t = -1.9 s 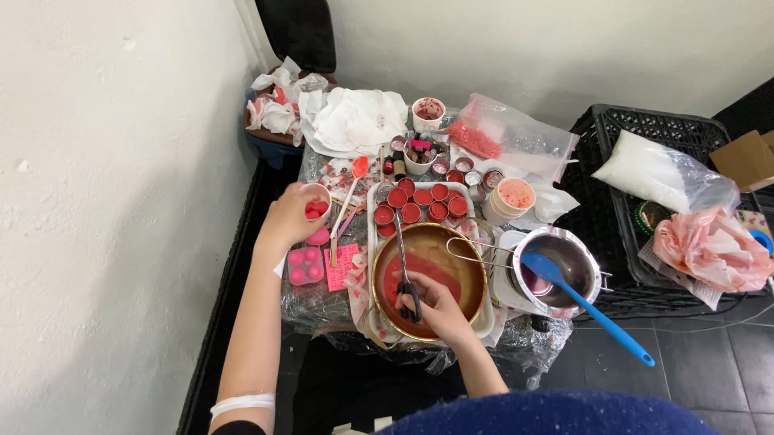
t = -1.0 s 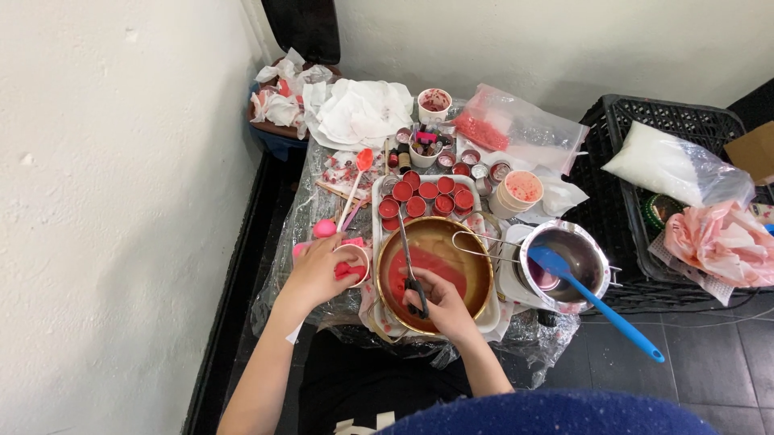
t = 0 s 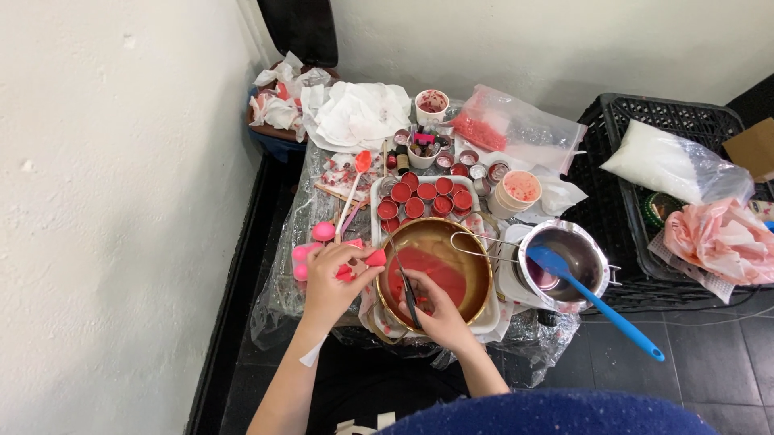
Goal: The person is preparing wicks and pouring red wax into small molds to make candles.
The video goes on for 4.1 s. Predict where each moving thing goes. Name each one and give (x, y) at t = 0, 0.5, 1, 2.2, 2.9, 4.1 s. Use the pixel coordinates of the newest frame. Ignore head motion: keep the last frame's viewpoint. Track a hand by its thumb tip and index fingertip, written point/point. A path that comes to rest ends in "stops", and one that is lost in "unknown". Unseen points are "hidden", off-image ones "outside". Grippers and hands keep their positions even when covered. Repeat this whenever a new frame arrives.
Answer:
black-handled scissors: (405, 283) (401, 288) (404, 288) (420, 290) (422, 293) (428, 298)
small red molded wax piece: (376, 257) (381, 253) (383, 253) (390, 252) stops
left hand: (380, 271)/(370, 254) (380, 263)/(379, 243) (386, 264)/(383, 245) (379, 253)/(389, 242) (382, 254)/(387, 242) (385, 256)/(392, 243)
right hand: (400, 305)/(399, 274) (397, 313)/(393, 279) (401, 314)/(396, 282) (415, 321)/(421, 285) (430, 319)/(425, 284) (437, 323)/(431, 290)

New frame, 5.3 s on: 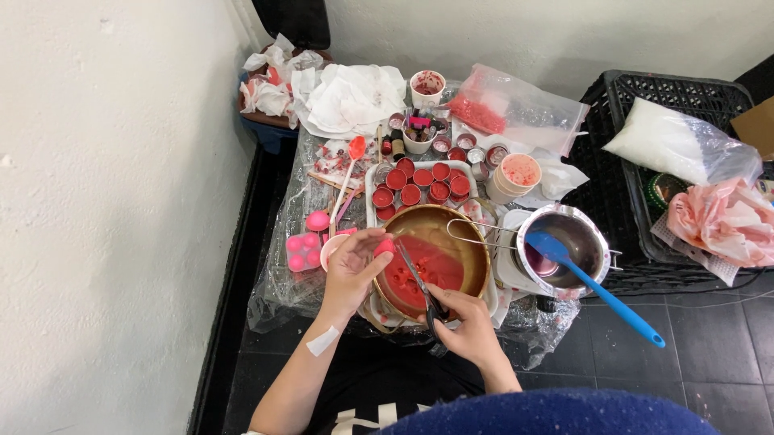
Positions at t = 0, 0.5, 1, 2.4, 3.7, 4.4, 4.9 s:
right hand: (423, 317)/(427, 284) (434, 317)/(427, 286) (424, 317)/(429, 284) (426, 319)/(429, 285) (435, 320)/(433, 285) (441, 319)/(430, 290) (431, 320)/(435, 289)

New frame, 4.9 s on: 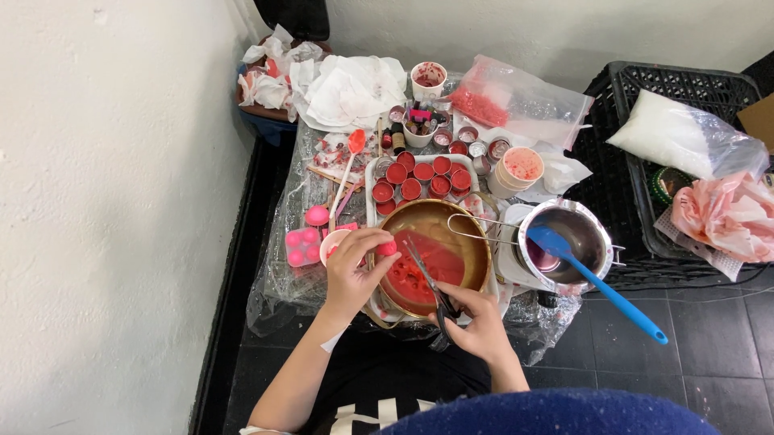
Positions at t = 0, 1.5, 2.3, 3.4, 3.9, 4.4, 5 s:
small red molded wax piece: (387, 248) (355, 246) (305, 233) (302, 245) stops
small red molded wax piece: hidden hidden hidden hidden hidden (343, 237) (388, 241)
left hand: (397, 255)/(388, 238) (379, 242)/(380, 242) (320, 235)/(316, 212) (316, 248)/(311, 240) (343, 263)/(335, 250) (348, 248)/(342, 232) (384, 249)/(391, 233)

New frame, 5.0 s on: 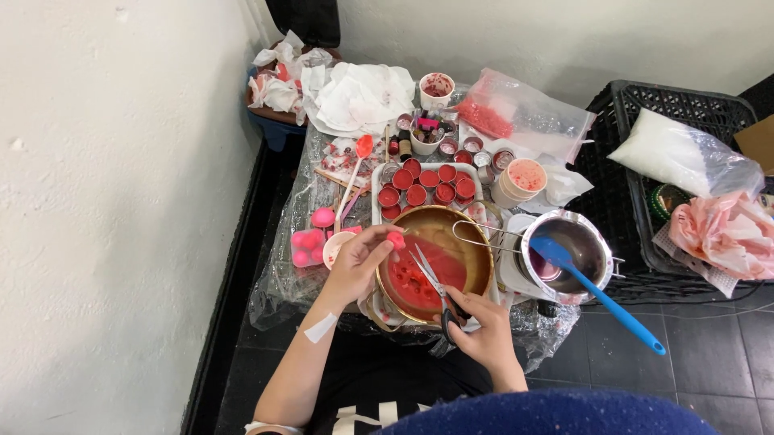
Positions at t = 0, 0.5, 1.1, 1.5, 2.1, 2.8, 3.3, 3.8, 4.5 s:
left hand: (392, 248)/(398, 233) (402, 255)/(410, 244) (399, 248)/(409, 238) (403, 248)/(412, 236) (408, 255)/(412, 234) (410, 257)/(411, 236) (410, 259)/(408, 234) (406, 259)/(403, 237) (410, 258)/(409, 232)

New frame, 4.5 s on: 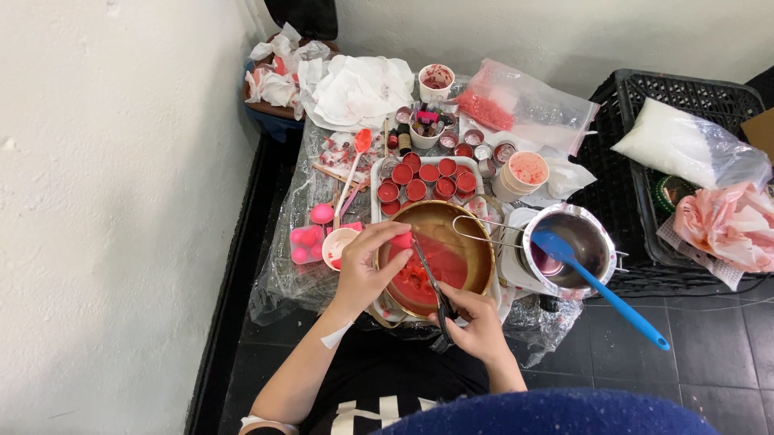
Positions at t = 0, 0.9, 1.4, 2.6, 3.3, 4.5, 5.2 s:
left hand: (408, 255)/(407, 228) (410, 256)/(405, 234) (408, 257)/(405, 235) (407, 254)/(400, 240) (405, 254)/(401, 241) (407, 253)/(394, 238) (395, 246)/(398, 229)

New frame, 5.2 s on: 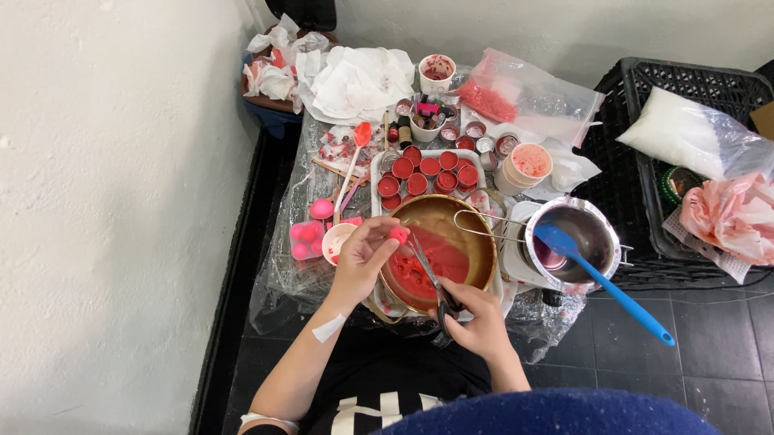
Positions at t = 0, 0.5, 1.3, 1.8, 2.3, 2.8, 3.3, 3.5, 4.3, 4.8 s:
left hand: (395, 243)/(398, 225) (396, 243)/(401, 227) (389, 242)/(397, 225) (379, 239)/(396, 226) (390, 245)/(400, 229) (394, 247)/(406, 229) (394, 248)/(408, 232) (394, 248)/(408, 228) (399, 252)/(401, 233) (403, 257)/(401, 231)
right hand: (435, 310)/(440, 277) (439, 309)/(440, 277) (441, 304)/(450, 273) (438, 308)/(439, 277) (440, 305)/(439, 275) (440, 307)/(442, 276) (445, 304)/(442, 277) (448, 306)/(446, 277) (447, 301)/(442, 270) (451, 298)/(450, 271)

